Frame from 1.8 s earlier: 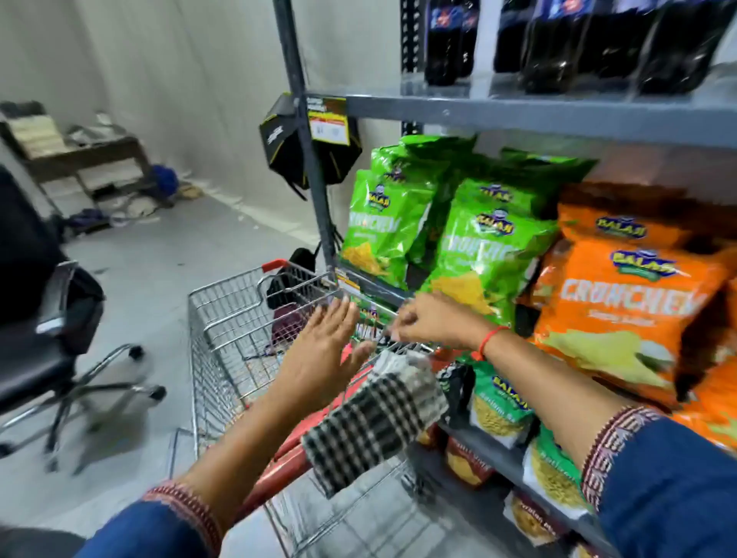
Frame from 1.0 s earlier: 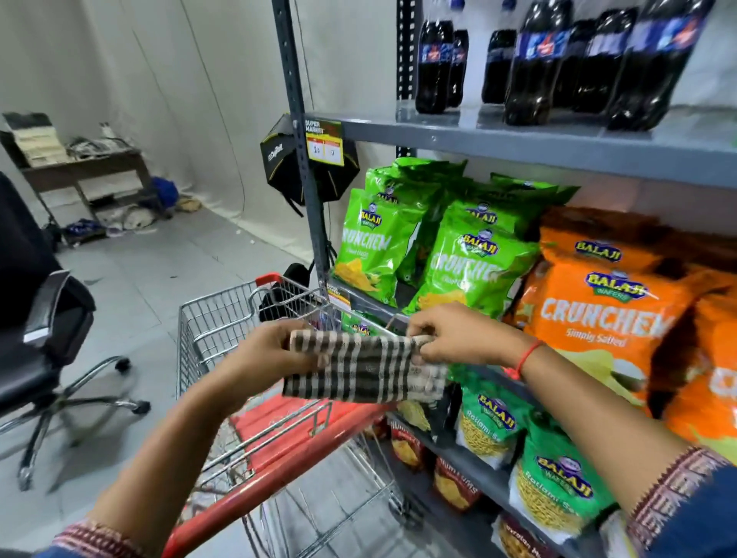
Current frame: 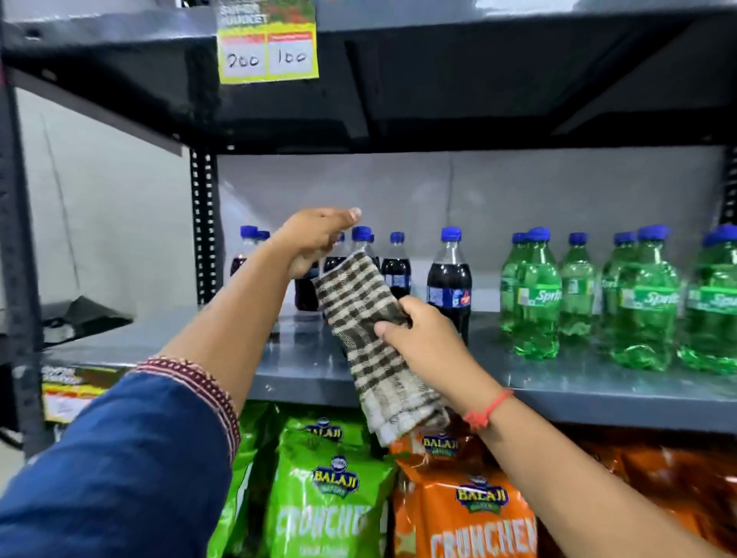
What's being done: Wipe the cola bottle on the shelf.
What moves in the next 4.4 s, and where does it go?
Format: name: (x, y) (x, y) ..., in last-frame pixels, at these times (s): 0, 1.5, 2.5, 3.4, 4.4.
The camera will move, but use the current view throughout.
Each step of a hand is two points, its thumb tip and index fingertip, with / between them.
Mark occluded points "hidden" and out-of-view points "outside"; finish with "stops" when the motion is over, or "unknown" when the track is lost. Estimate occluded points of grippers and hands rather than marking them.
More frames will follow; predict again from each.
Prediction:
black and white checkered rag: (375, 347) (364, 334) (371, 325) (361, 325) (354, 320)
left hand: (361, 217)/(358, 229) (367, 225)/(380, 228) stops
right hand: (374, 323)/(381, 325) (357, 342)/(336, 295) (370, 317)/(348, 272) (361, 317)/(339, 272) (348, 326)/(330, 276)

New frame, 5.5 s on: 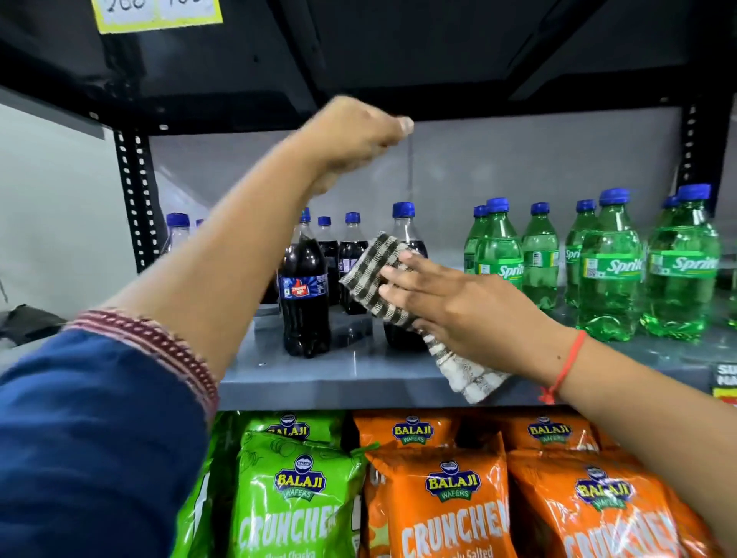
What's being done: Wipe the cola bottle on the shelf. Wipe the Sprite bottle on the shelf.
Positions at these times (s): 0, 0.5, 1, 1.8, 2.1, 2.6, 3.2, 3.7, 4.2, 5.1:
black and white checkered rag: (409, 313) (403, 296) (410, 292) (406, 303) (407, 315) (411, 305) (502, 303) (519, 323) (490, 306) (492, 292)
left hand: (411, 128)/(403, 148) (418, 195)/(426, 210) (421, 198)/(430, 212) (421, 196)/(428, 211) (420, 196)/(429, 211) (420, 196)/(429, 211) (461, 126)/(451, 129) (519, 199)/(518, 201) (506, 201)/(518, 203) (508, 199)/(523, 203)
right hand: (423, 315)/(382, 287) (407, 318)/(392, 268) (413, 305)/(396, 255) (432, 296)/(387, 279) (435, 294)/(388, 280) (431, 307)/(387, 287) (551, 308)/(489, 285) (564, 332)/(507, 311) (501, 318)/(485, 275) (506, 304)/(491, 255)

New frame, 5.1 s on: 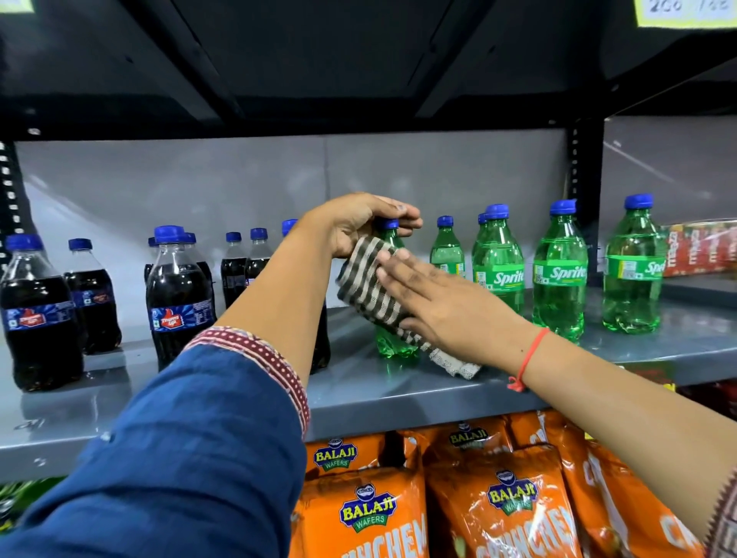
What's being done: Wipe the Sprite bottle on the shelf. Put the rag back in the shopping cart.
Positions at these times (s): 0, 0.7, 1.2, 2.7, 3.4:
black and white checkered rag: (391, 308) (408, 339) (439, 350) hidden outside
left hand: (403, 214)/(420, 218) (408, 208)/(417, 211) (348, 303)/(408, 256) unknown
right hand: (406, 320)/(387, 271) (438, 332)/(394, 313) (434, 342)/(399, 285) outside outside

